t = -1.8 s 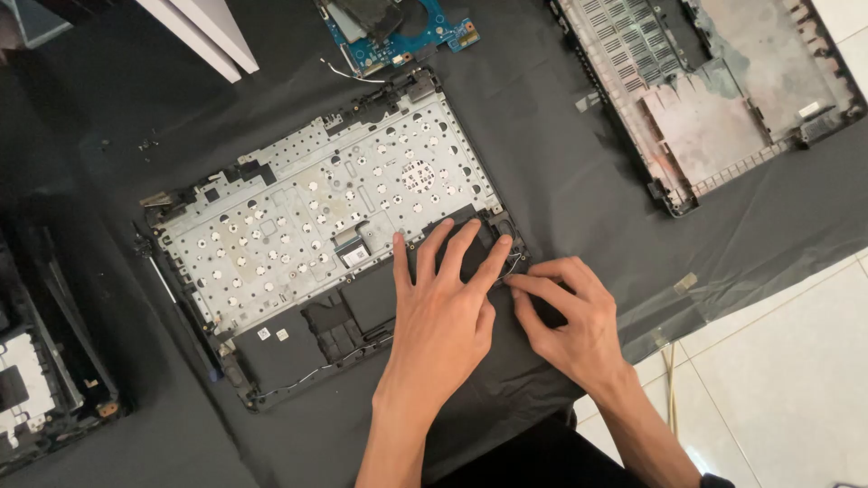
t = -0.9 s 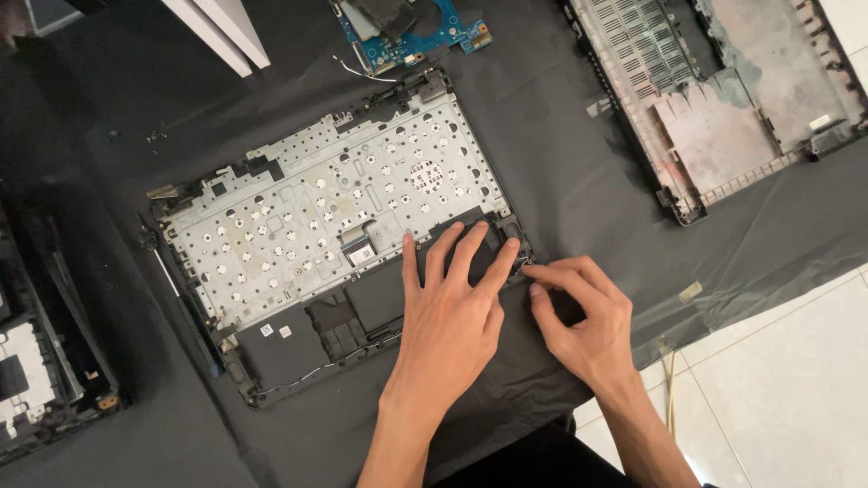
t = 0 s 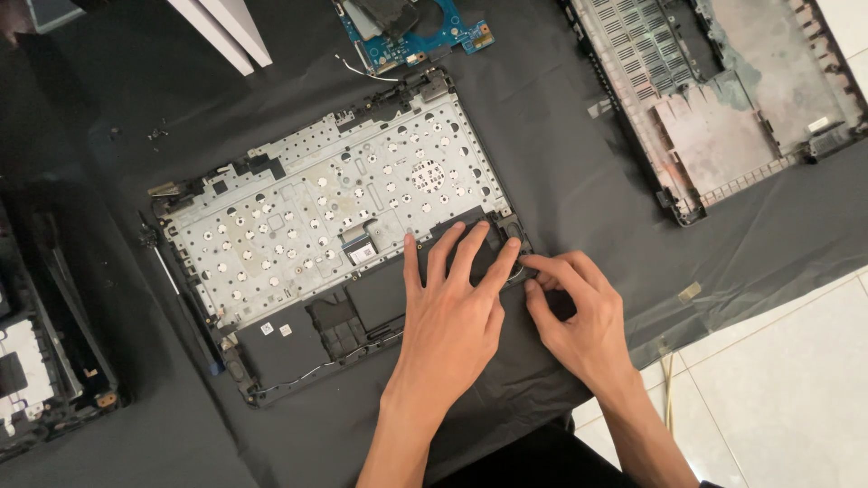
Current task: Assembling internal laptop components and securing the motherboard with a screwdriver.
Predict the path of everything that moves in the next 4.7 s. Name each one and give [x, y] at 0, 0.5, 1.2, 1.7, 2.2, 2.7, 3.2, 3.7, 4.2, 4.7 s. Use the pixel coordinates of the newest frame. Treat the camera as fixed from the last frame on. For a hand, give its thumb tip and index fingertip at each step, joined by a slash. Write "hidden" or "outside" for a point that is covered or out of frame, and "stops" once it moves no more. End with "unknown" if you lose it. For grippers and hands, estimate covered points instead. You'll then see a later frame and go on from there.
small black speaker module: [515, 235] [515, 235] [515, 235] [515, 235] [524, 229] [549, 216] [555, 226] [554, 240] [542, 241] [539, 239]
left hand: [493, 299]/[511, 241] [493, 297]/[512, 242] [504, 289]/[512, 242] [496, 294]/[514, 240] [486, 288]/[507, 242] [500, 287]/[509, 242] [505, 289]/[510, 242] stops
right hand: [532, 285]/[528, 259] [531, 282]/[545, 251] [528, 283]/[530, 257] [540, 256]/[535, 209] [526, 247]/[533, 216] [545, 230]/[556, 203] [551, 241]/[554, 203] [554, 253]/[553, 221] [542, 255]/[543, 220] [542, 256]/[528, 217]

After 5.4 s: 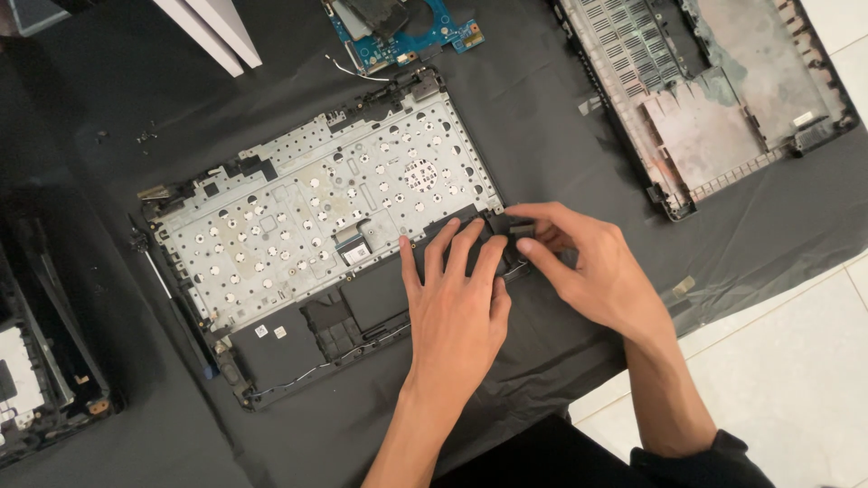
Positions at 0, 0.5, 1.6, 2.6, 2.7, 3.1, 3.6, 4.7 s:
left hand: [497, 283]/[497, 238] [496, 285]/[496, 238] [489, 291]/[513, 251] [497, 288]/[509, 255] [499, 289]/[508, 258] [496, 291]/[509, 256] [496, 280]/[498, 253] [495, 281]/[498, 250]
right hand: [521, 243]/[515, 209] [515, 244]/[514, 207] [517, 240]/[520, 206] [525, 230]/[519, 200] [529, 225]/[519, 196] [523, 230]/[523, 202] [514, 234]/[512, 207] [514, 230]/[505, 209]

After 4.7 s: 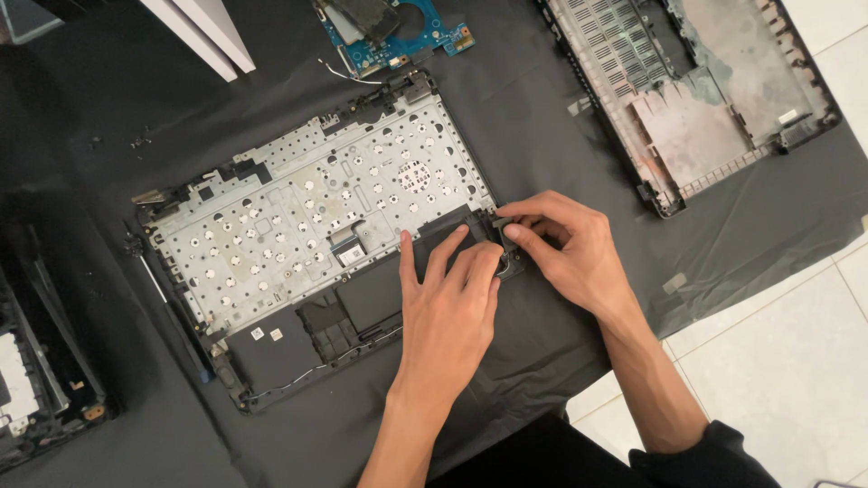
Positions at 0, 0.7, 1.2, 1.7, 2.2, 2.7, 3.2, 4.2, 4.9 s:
left hand: [492, 280]/[495, 249] [495, 281]/[496, 251] [494, 282]/[494, 260] [448, 285]/[466, 256] [435, 342]/[439, 315] [448, 353]/[445, 315] stops
right hand: [510, 230]/[502, 210] [509, 226]/[501, 208] [508, 226]/[499, 209] [505, 228]/[500, 210] [501, 236]/[496, 212] [512, 274]/[502, 245] [494, 286]/[499, 246] [482, 298]/[489, 245] [481, 298]/[489, 247]

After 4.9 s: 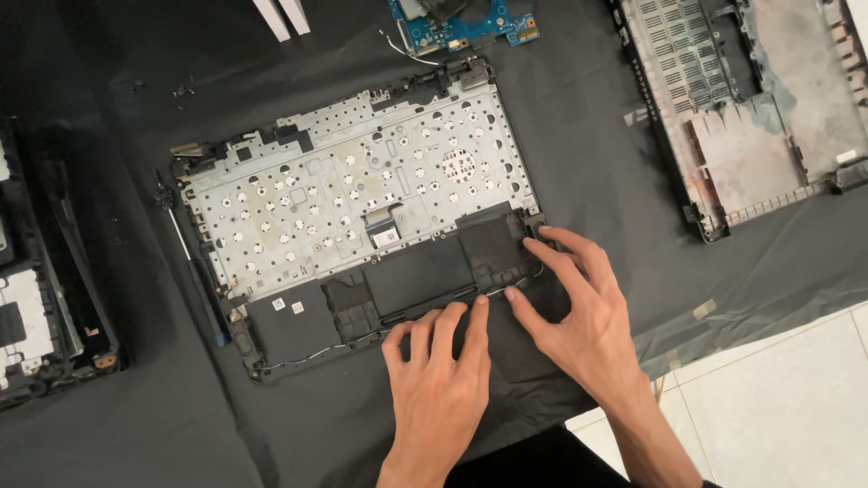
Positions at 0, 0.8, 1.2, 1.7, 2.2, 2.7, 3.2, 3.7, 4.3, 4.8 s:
left hand: [478, 342]/[480, 300] [478, 345]/[478, 303] [477, 344]/[479, 299] [480, 341]/[473, 300] [475, 351]/[471, 309] [445, 352]/[436, 317] [399, 372]/[392, 349] [365, 380]/[344, 351] [256, 381]/[218, 359] [197, 347]/[178, 329]
right hand: [512, 291]/[528, 241] [506, 290]/[526, 238] [500, 292]/[523, 237] [496, 289]/[515, 232] [500, 290]/[517, 231] [493, 290]/[510, 234] [487, 294]/[506, 238] [481, 298]/[503, 240] [484, 294]/[507, 241] [499, 263]/[519, 208]

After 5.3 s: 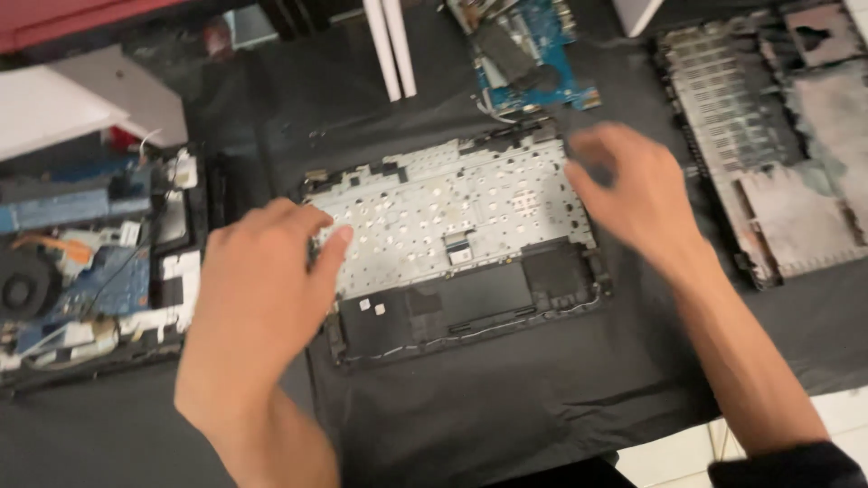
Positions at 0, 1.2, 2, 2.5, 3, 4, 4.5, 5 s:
blue laptop motherboard: [529, 54] [529, 54] [544, 50] [545, 46] [557, 33] [577, 38] [579, 56] [576, 66]
flat black strip: [506, 56] [519, 51] [462, 71] stops
left hand: [344, 233]/[323, 231] [347, 170]/[325, 149] stops
right hand: [571, 170]/[582, 146] [529, 87]/[559, 65] [539, 107]/[589, 65] [540, 107]/[587, 64] [583, 61]/[603, 56] [629, 41]/[642, 34] [626, 78]/[643, 67] [621, 95]/[635, 80]

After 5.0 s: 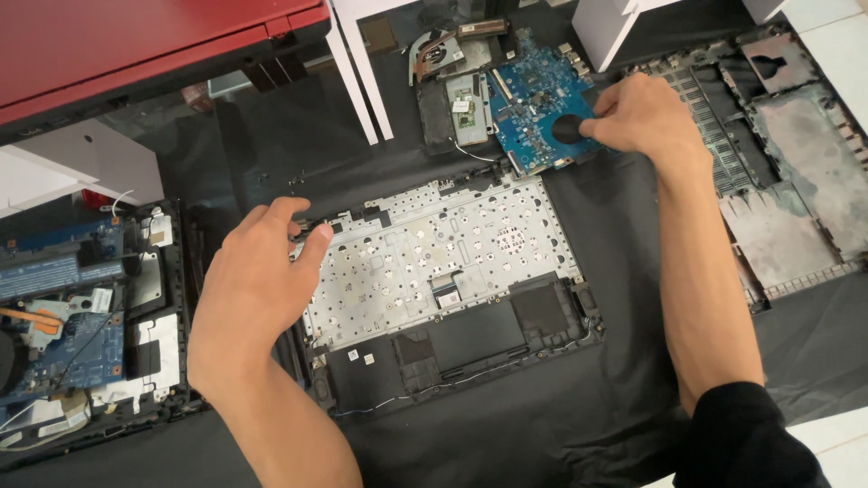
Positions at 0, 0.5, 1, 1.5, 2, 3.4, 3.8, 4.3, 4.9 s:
blue laptop motherboard: [545, 106] [543, 101] [570, 98] [592, 144] [434, 238] [357, 252] [358, 260] [360, 257] [362, 253]
left hand: [321, 229]/[299, 207] [323, 230]/[300, 208] [321, 229]/[300, 208] [336, 227]/[314, 206] [328, 202]/[335, 171] [255, 246]/[271, 243] [258, 261]/[272, 259] [261, 255]/[273, 253] [262, 251]/[272, 246]
right hand: [590, 131]/[603, 116] [594, 119]/[607, 102] [634, 101]/[650, 86] [691, 135]/[696, 120] [517, 215]/[503, 206] [461, 190]/[435, 172] [457, 199]/[427, 182] [458, 198]/[428, 179] [447, 192]/[426, 173]

